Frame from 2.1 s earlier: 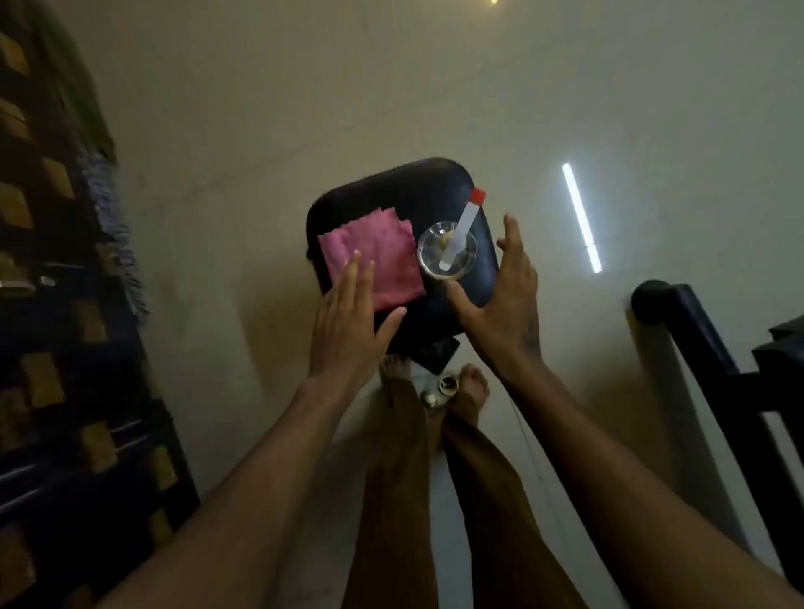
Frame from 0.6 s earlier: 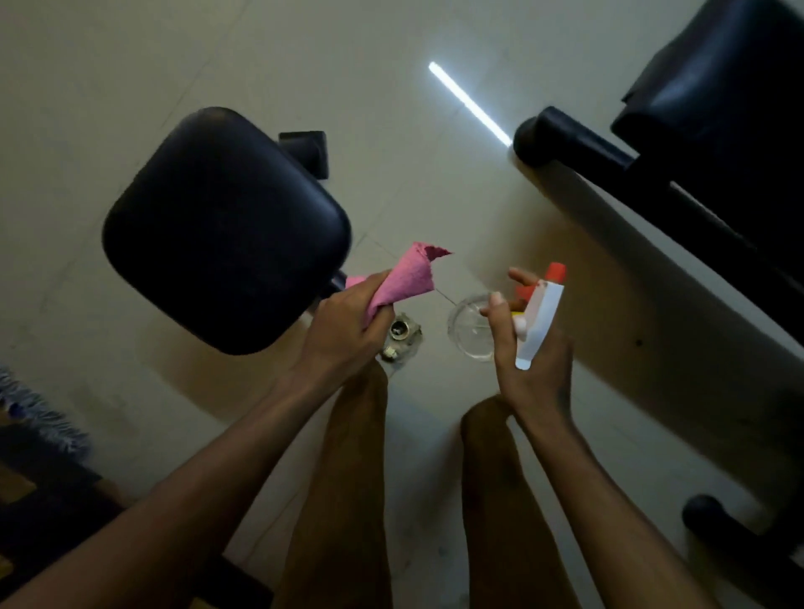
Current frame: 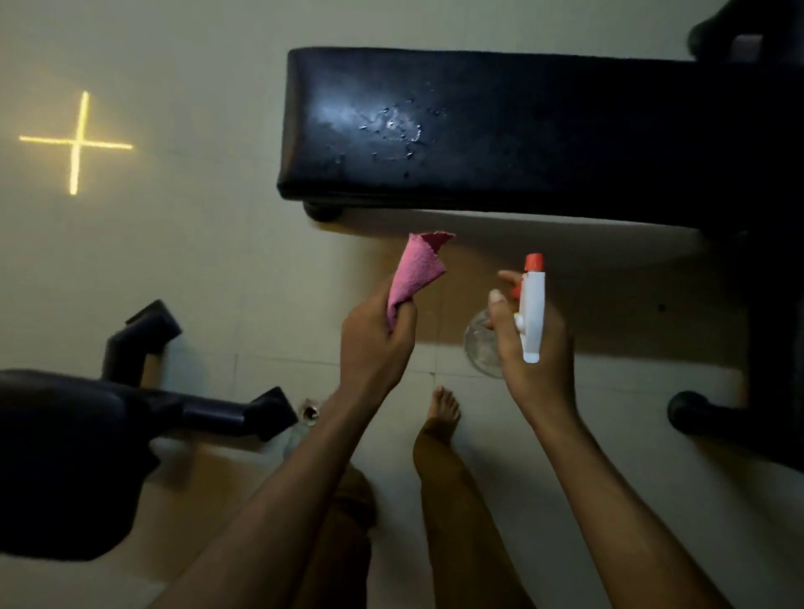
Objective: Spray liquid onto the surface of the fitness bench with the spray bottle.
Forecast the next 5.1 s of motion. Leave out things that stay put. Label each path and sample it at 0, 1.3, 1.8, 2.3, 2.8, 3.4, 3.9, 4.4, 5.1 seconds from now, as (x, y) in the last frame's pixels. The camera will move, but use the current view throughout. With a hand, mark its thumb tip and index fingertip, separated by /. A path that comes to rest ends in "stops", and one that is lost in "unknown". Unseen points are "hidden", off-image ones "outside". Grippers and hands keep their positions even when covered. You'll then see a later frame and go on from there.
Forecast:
pink towel: (416, 269) (617, 140) (618, 149) stops
clear spray bottle with white and red trigger head: (507, 329) (666, 231) (580, 178) (461, 164) (419, 160) (440, 224) (483, 206) (500, 240) (538, 221)
left hand: (405, 297)/(413, 301) (629, 201)/(640, 130) (504, 153)/(485, 118) (376, 150)/(349, 118) (356, 154)/(331, 118) (340, 193)/(310, 162) (371, 148)/(352, 114) (379, 149)/(359, 113) (410, 158)/(404, 117)
right hand: (495, 297)/(507, 282) (702, 168)/(711, 162) (604, 101)/(595, 108) (425, 98)/(435, 82) (360, 74)/(372, 83) (381, 152)/(394, 146) (440, 100)/(446, 126) (449, 146)/(460, 170) (520, 111)/(516, 120)

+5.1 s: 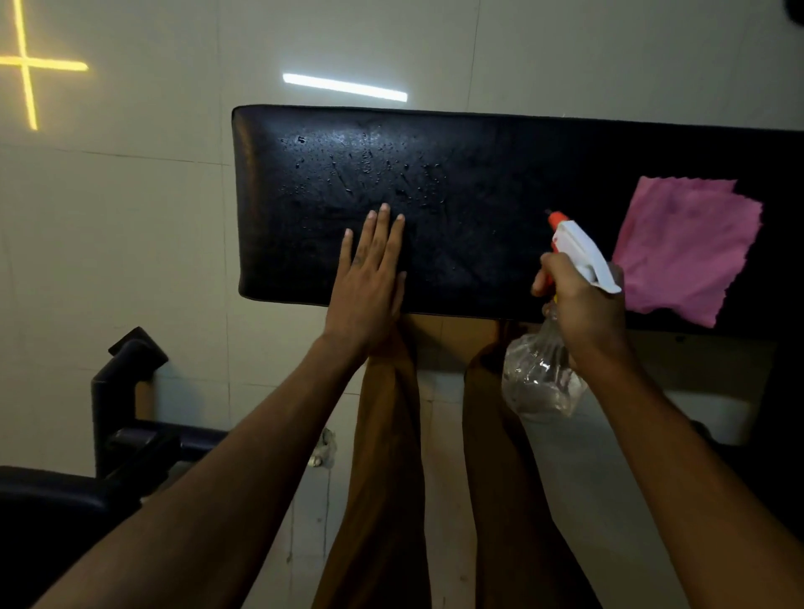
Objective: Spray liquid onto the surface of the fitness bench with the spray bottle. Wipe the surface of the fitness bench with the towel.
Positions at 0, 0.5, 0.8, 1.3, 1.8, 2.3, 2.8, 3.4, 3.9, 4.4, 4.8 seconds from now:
pink towel: (686, 247) (686, 247) (686, 247) (686, 247) (668, 252) (670, 244) (589, 192) (481, 173) (476, 163) (447, 153) (437, 150)
clear spray bottle with white and red trigger head: (555, 326) (566, 410) (591, 397) outside outside outside stops
left hand: (400, 270)/(392, 217) (436, 270)/(428, 216) (462, 277)/(461, 219) (620, 252)/(614, 216) (676, 249)/(655, 187) (683, 240)/(691, 214) (468, 175)/(448, 134) (411, 216)/(391, 158) (407, 211)/(387, 154) (402, 214)/(382, 157) (473, 237)/(480, 165)
right hand: (547, 257)/(541, 279) (556, 343)/(560, 373) (620, 342)/(617, 367) outside outside outside (559, 215)/(606, 150) (428, 171)/(443, 119) (423, 167)/(430, 116) (387, 164)/(404, 117) (493, 204)/(523, 163)

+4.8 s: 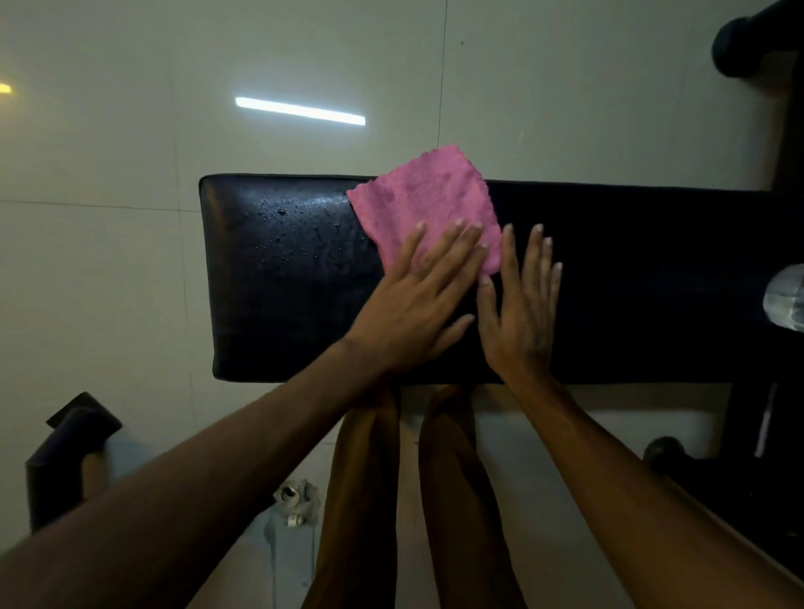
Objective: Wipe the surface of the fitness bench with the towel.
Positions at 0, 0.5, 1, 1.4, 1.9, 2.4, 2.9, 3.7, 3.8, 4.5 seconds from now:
pink towel: (425, 213) (311, 190) (227, 235) (241, 326) (345, 329) (419, 300) (425, 300) (427, 314) (511, 312) (575, 276)
left hand: (474, 311)/(478, 239) (380, 220)/(359, 163) (285, 226)/(232, 191) (291, 296)/(231, 290) (415, 317)/(361, 292) (477, 357)/(470, 299) (311, 294)/(292, 247) (312, 294)/(291, 245) (310, 293)/(288, 243) (344, 289)/(325, 241)
right hand: (490, 274)/(516, 230) (502, 277)/(526, 233) (500, 277)/(523, 232) (503, 276)/(522, 232) (518, 277)/(524, 235) (546, 271)/(554, 234) (384, 340)/(371, 283) (404, 345)/(396, 294) (475, 326)/(502, 277) (543, 258)/(587, 230)

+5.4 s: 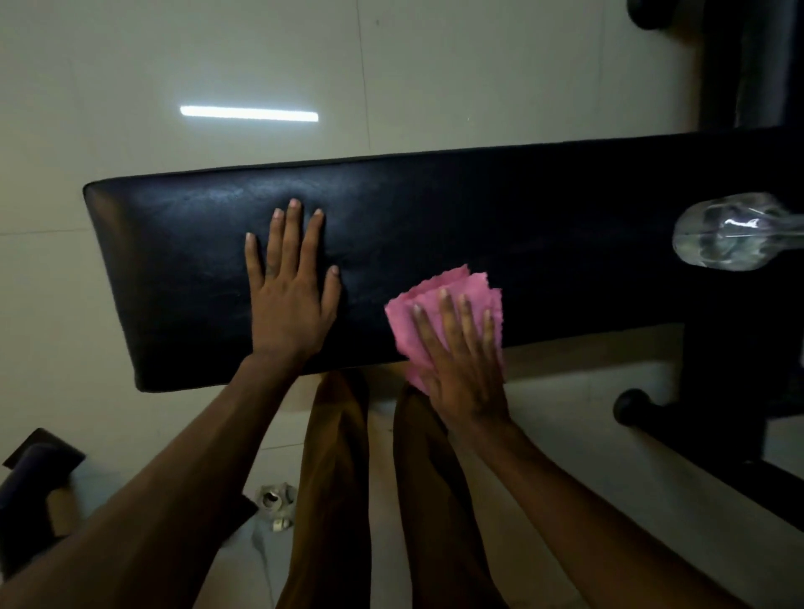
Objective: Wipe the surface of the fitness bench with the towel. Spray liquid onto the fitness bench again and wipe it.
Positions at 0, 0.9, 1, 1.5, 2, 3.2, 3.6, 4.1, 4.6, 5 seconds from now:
pink towel: (447, 326) (521, 206) (455, 229) (483, 223) (482, 248) (515, 293) (539, 296) (501, 294) (498, 292) (496, 269)
clear spray bottle with white and red trigger head: (751, 231) (751, 231) (751, 231) (751, 231) (751, 231) (751, 231) (751, 231) (739, 222) (633, 296) (620, 351)
left hand: (332, 267)/(309, 212) (337, 265)/(311, 212) (337, 266)/(310, 211) (334, 266)/(309, 212) (335, 265)/(309, 212) (411, 298)/(398, 242) (587, 314)/(596, 256) (547, 299)/(570, 236) (546, 308)/(554, 243) (539, 249)/(545, 181)
right hand: (407, 362)/(420, 305) (470, 198)/(506, 149) (424, 255)/(419, 194) (447, 232)/(464, 172) (432, 264)/(464, 207) (483, 305)/(524, 252) (726, 302)/outside outside (709, 237)/(716, 251) (667, 267)/(687, 294)

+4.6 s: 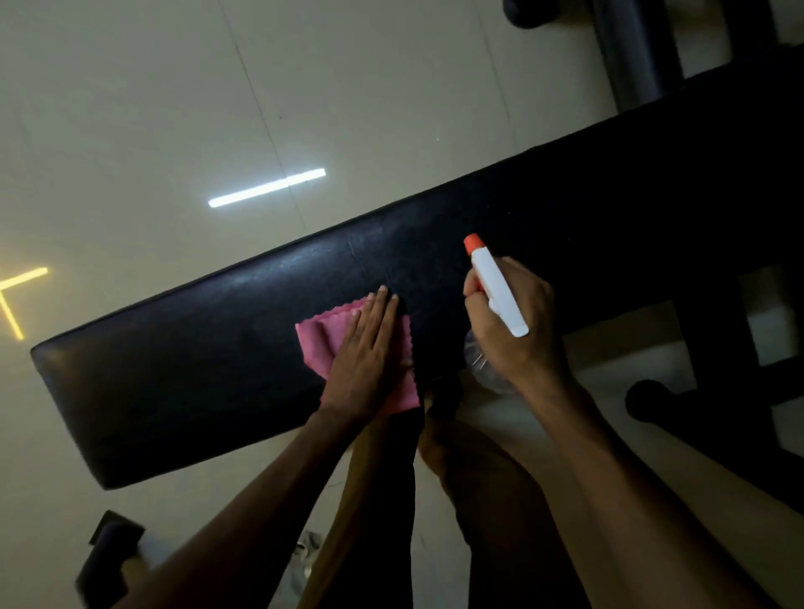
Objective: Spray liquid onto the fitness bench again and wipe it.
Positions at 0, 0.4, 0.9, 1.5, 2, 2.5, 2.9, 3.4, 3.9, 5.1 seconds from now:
pink towel: (359, 352) (352, 333) stops
clear spray bottle with white and red trigger head: (494, 324) (499, 379) (548, 429) (599, 381) (665, 356) (674, 409) (730, 317) (785, 360) outside (193, 380)
left hand: (404, 358)/(389, 300) (384, 306)/(361, 251) (453, 329)/(432, 275) (502, 319)/(495, 257) (535, 322)/(528, 256) (570, 314)/(580, 251) (613, 298)/(622, 234) (617, 297)/(625, 232) (630, 290)/(636, 227) (291, 459)/(292, 442)
right hand: (473, 282)/(472, 296) (449, 315)/(475, 335) (521, 373)/(536, 396) (605, 312)/(601, 318) (703, 283)/(712, 298) (695, 343)/(700, 354) (781, 250)/(770, 270) outside outside (99, 395)/(147, 360)

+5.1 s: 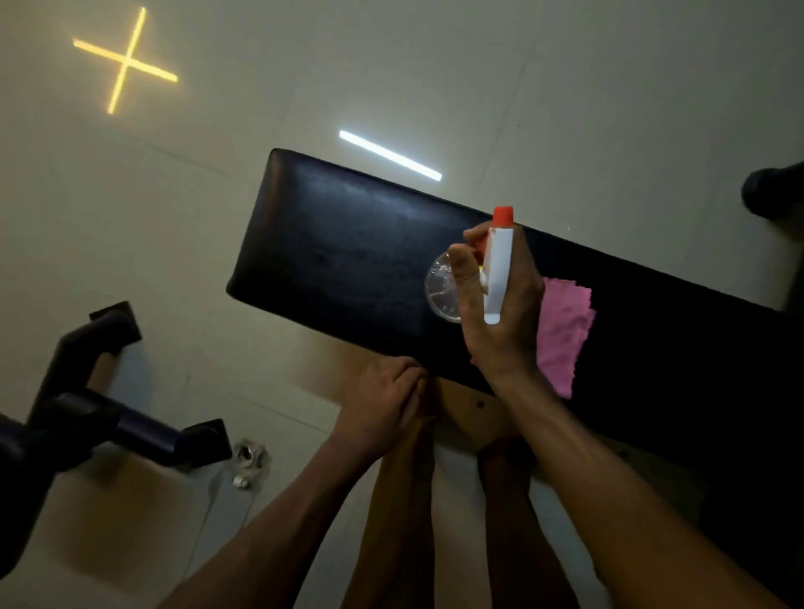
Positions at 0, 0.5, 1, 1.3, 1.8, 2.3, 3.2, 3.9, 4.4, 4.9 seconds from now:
pink towel: (553, 333) (553, 333) (535, 323) (553, 322) (634, 283) (647, 379) (767, 396) (724, 322) (803, 349) (701, 367)
clear spray bottle with white and red trigger head: (471, 279) (443, 283) stops
left hand: (423, 388)/(425, 376) (441, 383)/(447, 365) (478, 370)/(474, 324) (490, 380)/(478, 331) (539, 351)/(535, 304) (539, 352)/(537, 303) (570, 363)/(573, 308) (639, 366)/(627, 309) (635, 366)/(627, 311) (628, 369)/(641, 321)
right hand: (460, 242)/(474, 241) (410, 288)/(461, 232) (487, 334)/(523, 288) (525, 340)/(545, 298) (599, 278)/(639, 243) (611, 374)/(655, 361) (743, 393)/(782, 380) (684, 334)/(721, 290) (775, 344)/outside (661, 388)/(692, 345)

